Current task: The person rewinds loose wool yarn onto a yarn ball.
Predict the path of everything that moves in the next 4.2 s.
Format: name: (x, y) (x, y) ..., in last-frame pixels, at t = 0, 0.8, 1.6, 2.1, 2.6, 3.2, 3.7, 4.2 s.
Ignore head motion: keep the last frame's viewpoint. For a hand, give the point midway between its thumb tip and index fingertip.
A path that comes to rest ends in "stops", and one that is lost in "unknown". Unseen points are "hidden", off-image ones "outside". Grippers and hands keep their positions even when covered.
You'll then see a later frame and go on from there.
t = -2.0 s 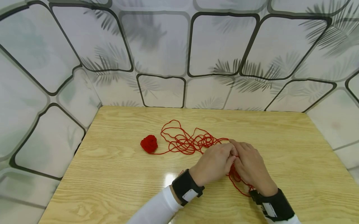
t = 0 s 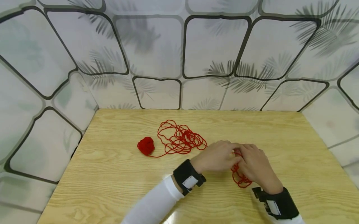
left hand: (237, 151) (205, 109) (219, 133) (231, 160) (227, 144) (170, 110) (225, 132) (224, 133)
right hand: (235, 149) (235, 156) (231, 159) (232, 162) (230, 153) (242, 142) (227, 125) (228, 124)

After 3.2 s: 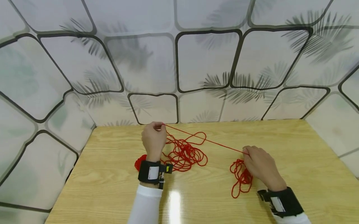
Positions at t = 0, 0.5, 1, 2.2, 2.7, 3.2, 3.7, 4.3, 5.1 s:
loose red yarn: (184, 153) (179, 153) (178, 151) (174, 148) (178, 149) (174, 149) (199, 154) (199, 155) (190, 152)
left hand: (166, 124) (224, 145) (223, 146) (212, 138) (227, 147) (218, 133) (210, 127) (210, 128) (188, 118)
right hand: (244, 154) (226, 136) (227, 135) (231, 135) (229, 133) (223, 142) (225, 136) (223, 136) (237, 133)

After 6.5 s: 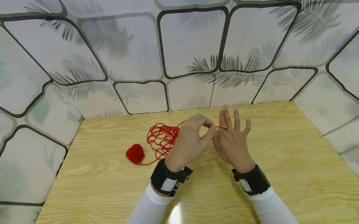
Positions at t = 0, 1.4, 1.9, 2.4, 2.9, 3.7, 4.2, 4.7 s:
loose red yarn: (165, 138) (166, 139) (160, 137) (173, 139) (165, 138) (177, 141) (161, 138) (170, 139)
left hand: (213, 128) (215, 136) (202, 118) (149, 100) (214, 127) (176, 108) unknown
right hand: (217, 123) (213, 122) (217, 122) (222, 121) (213, 126) (223, 121) (277, 107) (307, 114)

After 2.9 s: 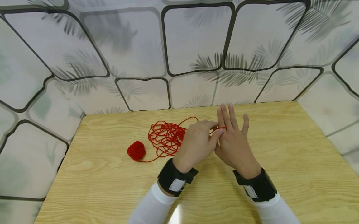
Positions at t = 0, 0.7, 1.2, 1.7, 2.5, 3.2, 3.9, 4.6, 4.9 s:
red yarn ball: (136, 151) (136, 151) (136, 151) (134, 151) (140, 132) (165, 128) (155, 130) (74, 106) (63, 110)
loose red yarn: (168, 137) (180, 140) (163, 137) (172, 137) (173, 139) (174, 144) (172, 148) (204, 159) (207, 157)
left hand: (217, 127) (179, 106) unknown
right hand: (216, 125) (226, 121) (282, 107) (312, 114) unknown

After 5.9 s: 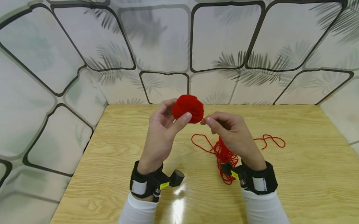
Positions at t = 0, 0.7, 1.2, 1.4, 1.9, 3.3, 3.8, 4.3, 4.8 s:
red yarn ball: (188, 109) (186, 109) (188, 113) (188, 115) (191, 104) (191, 100) (193, 103) (192, 102) (187, 96)
left hand: (188, 109) (184, 107) (187, 109) (190, 111) (190, 101) (190, 95) (193, 99) (193, 98) (190, 94)
right hand: (207, 122) (215, 119) (215, 116) (214, 117) (213, 115) (211, 110) stops

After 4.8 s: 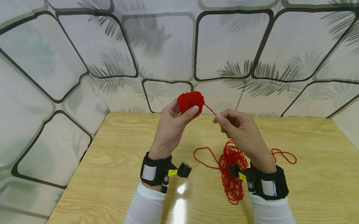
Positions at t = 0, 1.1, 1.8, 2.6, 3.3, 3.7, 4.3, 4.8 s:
red yarn ball: (191, 105) (187, 104) (185, 107) (183, 104) (185, 101) (190, 106) (202, 129) (209, 145)
left hand: (195, 102) (189, 100) (188, 100) (183, 99) (185, 98) (194, 102) (206, 126) (212, 142)

